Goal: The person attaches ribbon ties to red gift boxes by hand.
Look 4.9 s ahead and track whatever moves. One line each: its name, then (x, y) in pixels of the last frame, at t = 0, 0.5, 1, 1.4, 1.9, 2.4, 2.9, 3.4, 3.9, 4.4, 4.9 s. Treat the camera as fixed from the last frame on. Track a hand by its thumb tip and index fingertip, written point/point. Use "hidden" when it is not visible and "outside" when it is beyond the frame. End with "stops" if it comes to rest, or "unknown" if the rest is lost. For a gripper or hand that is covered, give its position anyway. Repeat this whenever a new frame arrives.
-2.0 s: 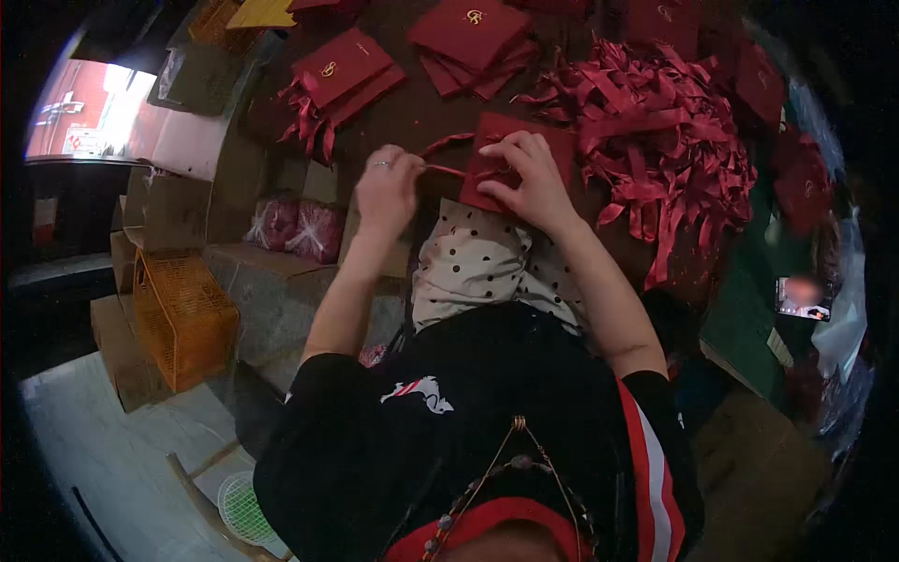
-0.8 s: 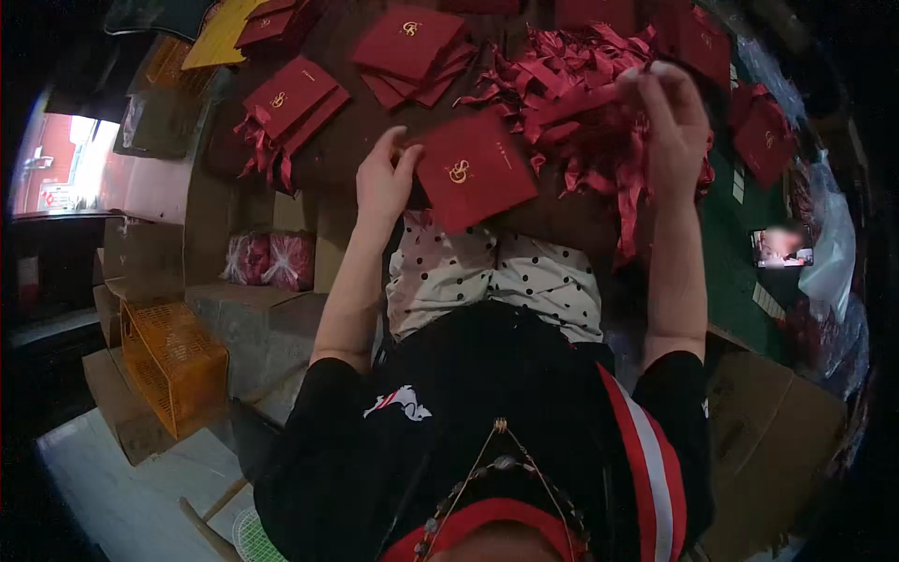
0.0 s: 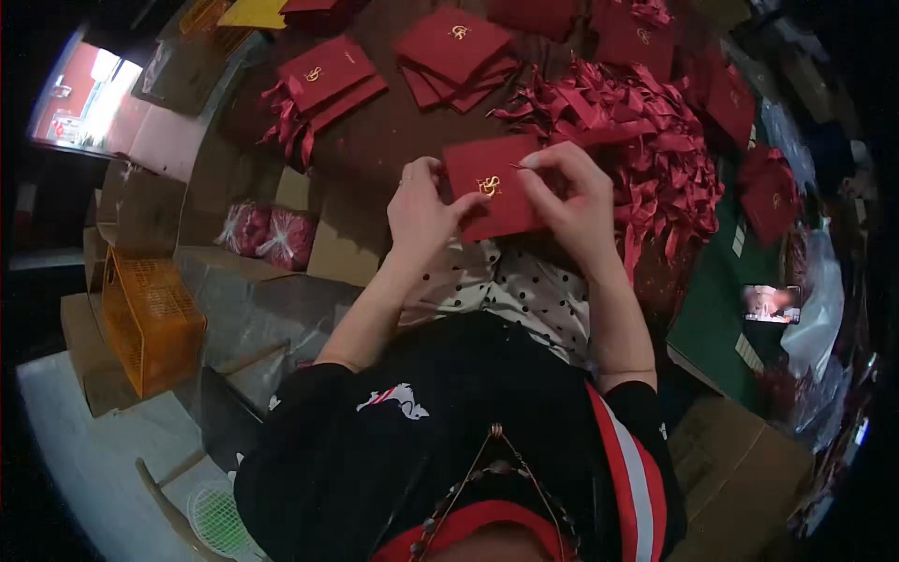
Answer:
red satin ribbon: hidden hidden hidden hidden hidden hidden hidden hidden (447, 216) (425, 205) (403, 193)
red satin ribbon: (597, 138) (581, 140) (595, 141) (597, 139) (585, 138) (580, 141) (578, 141) (581, 142) (481, 165) (498, 159) (492, 142)
left hand: (478, 195)/(437, 166) (470, 190)/(448, 161) (473, 184)/(464, 163) (473, 185)/(465, 159) (478, 190)/(468, 162) (473, 192)/(463, 164) (475, 198)/(465, 161) (471, 189)/(478, 158) (416, 149)/(421, 147) (481, 229)/(479, 188) (458, 192)/(444, 162)
right hand: (530, 173)/(534, 163) (479, 169)/(481, 158) (482, 173)/(488, 162) (484, 173)/(490, 164) (488, 168)/(493, 160) (484, 179)/(488, 169) (484, 177)/(486, 167) (491, 169)/(497, 162) (485, 183)/(494, 146) (539, 178)/(541, 159) (553, 210)/(531, 201)

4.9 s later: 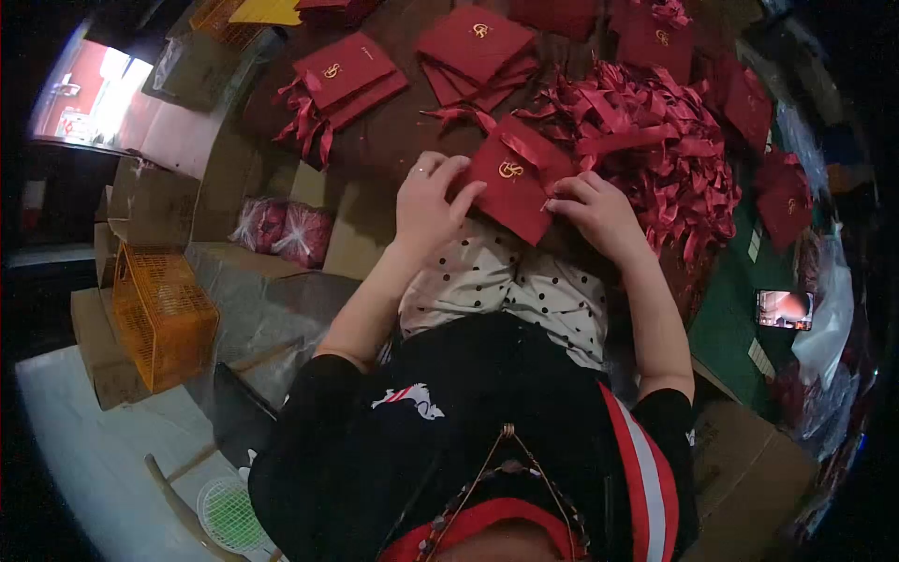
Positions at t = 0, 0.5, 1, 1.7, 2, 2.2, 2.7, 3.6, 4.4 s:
red satin ribbon: (425, 193) (403, 182) (398, 181) (405, 182) (413, 186) (415, 194) (418, 198) hidden hidden
red satin ribbon: (515, 143) (515, 146) (496, 146) (497, 152) (503, 153) (500, 155) (492, 143) stops
left hand: (482, 193)/(467, 162) (487, 192)/(461, 157) (478, 193)/(455, 170) (472, 194)/(465, 178) (477, 197)/(475, 182) (480, 200)/(477, 182) (477, 199)/(476, 185) (470, 194)/(472, 176) (467, 192)/(470, 177)
right hand: (576, 212)/(554, 204) (526, 193)/(524, 180) (490, 180)/(494, 173) (487, 191)/(493, 182) (489, 195)/(497, 184) (489, 197)/(495, 189) (491, 188)/(498, 182) (485, 188)/(493, 182) (494, 190)/(492, 176)

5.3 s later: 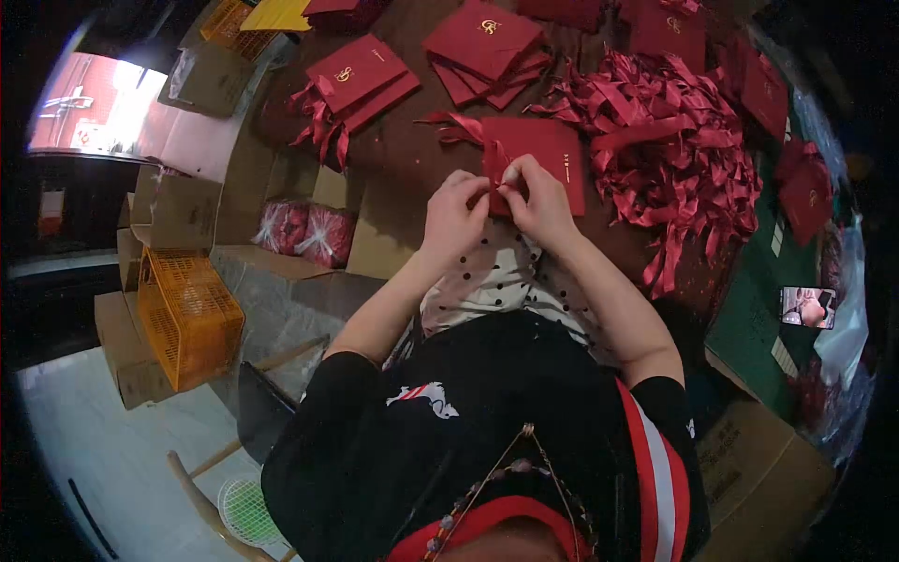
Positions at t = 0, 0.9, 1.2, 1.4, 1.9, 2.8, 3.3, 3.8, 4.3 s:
red paper gift bag with gold logo: (534, 167) (538, 164) (542, 165) (542, 166) (539, 169) (386, 82) (361, 69) (361, 61) (361, 61)
red paper gift bag with gold logo: (482, 38) (482, 38) (482, 38) (482, 38) (482, 38) (482, 38) (482, 38) (505, 111) (522, 172)
red satin ribbon: (496, 155) (503, 152) (505, 149) (505, 149) (512, 164) (328, 89) (324, 78) stops
left hand: (484, 197)/(486, 184) (490, 195)/(493, 180) (492, 197)/(494, 184) (492, 201)/(493, 189) (460, 181)/(454, 175) (336, 124)/(344, 106) (408, 84)/(393, 57) (544, 168)/(532, 118) (521, 175)/(485, 133)
right hand: (506, 188)/(513, 176) (513, 182)/(522, 170) (509, 196)/(503, 181) (502, 202)/(498, 187) (510, 190)/(527, 163) (563, 197)/(575, 194) (577, 211)/(586, 210) (596, 229)/(604, 227) (681, 203)/(683, 192)

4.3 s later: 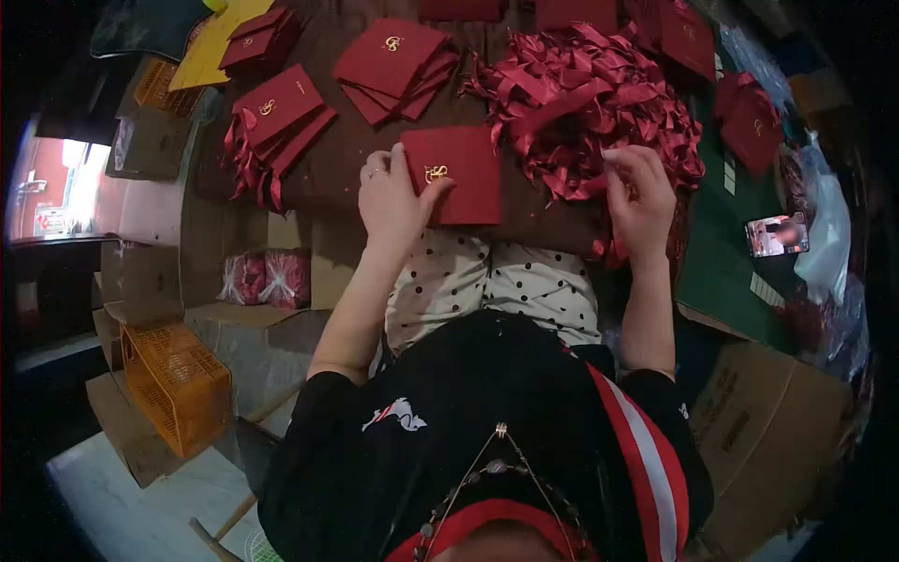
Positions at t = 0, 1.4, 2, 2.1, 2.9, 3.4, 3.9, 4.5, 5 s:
red paper gift bag with gold logo: (449, 176) (434, 191) (433, 199) (435, 197) (451, 198) (487, 200) (487, 201) (506, 212) (518, 207)
red satin ribbon: hidden hidden hidden hidden hidden (525, 136) (543, 160) (561, 185) (567, 177)
left hand: (445, 180)/(401, 147) (423, 205)/(378, 171) (421, 204)/(380, 176) (422, 198)/(381, 176) (427, 185)/(397, 172) (458, 183)/(447, 169) (460, 186)/(450, 171) (465, 190)/(458, 171) (466, 176)/(469, 163)
right hand: (610, 168)/(609, 156) (550, 124)/(564, 105) (510, 195)/(498, 180) (508, 194)/(507, 184) (635, 88)/(634, 58) (492, 174)/(493, 164) (476, 182)/(480, 175) (475, 186)/(482, 180) (492, 178)/(494, 171)

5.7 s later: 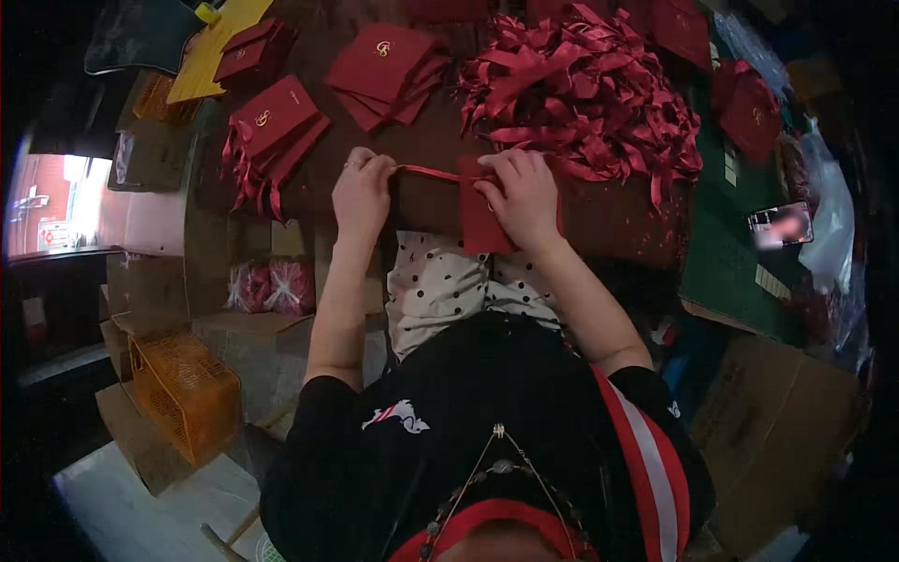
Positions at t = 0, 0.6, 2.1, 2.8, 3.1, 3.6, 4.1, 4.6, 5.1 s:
red paper gift bag with gold logo: (508, 204) (507, 198) (488, 181) (495, 181) (498, 184) (502, 190) (511, 184) (512, 184) (438, 199)
red satin ribbon: (464, 178) (505, 163) (500, 161) (487, 168) (481, 170) (486, 175) (480, 173) (472, 175) hidden
left hand: (387, 166)/(387, 165) (467, 208)/(468, 183) (454, 212)/(430, 191) (455, 215)/(439, 195) (453, 212)/(443, 194) (444, 215)/(449, 196) (393, 192)/(401, 185) (458, 228)/(479, 209) (376, 178)/(384, 163)
right hand: (482, 184)/(486, 162) (593, 181)/(591, 166) (468, 199)/(467, 186) (461, 205)/(467, 193) (462, 207)/(464, 193) (464, 209)/(470, 196) (475, 219)/(492, 199) (490, 202)/(499, 200) (555, 168)/(554, 161)

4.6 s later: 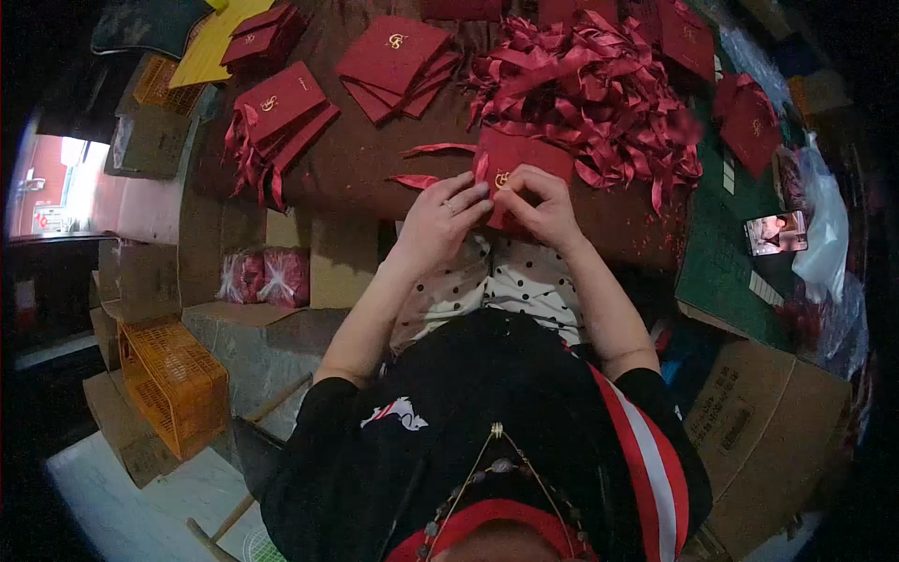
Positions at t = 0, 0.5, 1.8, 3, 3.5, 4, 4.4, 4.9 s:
red paper gift bag with gold logo: (520, 180) (447, 191) (489, 193) (499, 199) (497, 197) (498, 197) (478, 204) (476, 212)
red satin ribbon: (480, 169) hidden (388, 183) (399, 182) (389, 182) (379, 183) (370, 183) (370, 188)
red satin ribbon: hidden (544, 176) (538, 156) (563, 173) (471, 164) (460, 168) (480, 162) (482, 164)
left hand: (463, 222)/(485, 203) (385, 166)/(394, 152) (464, 189)/(438, 162) (467, 188)/(458, 158) (453, 166)/(453, 160) (441, 181)/(429, 149) (458, 220)/(442, 181) (455, 227)/(440, 188)
right hand: (497, 196)/(506, 194) (562, 165)/(562, 159) (484, 168)/(490, 162) (473, 172)/(473, 163) (474, 175)/(481, 160) (478, 176)/(487, 155) (524, 183)/(540, 180) (515, 145)/(539, 156)

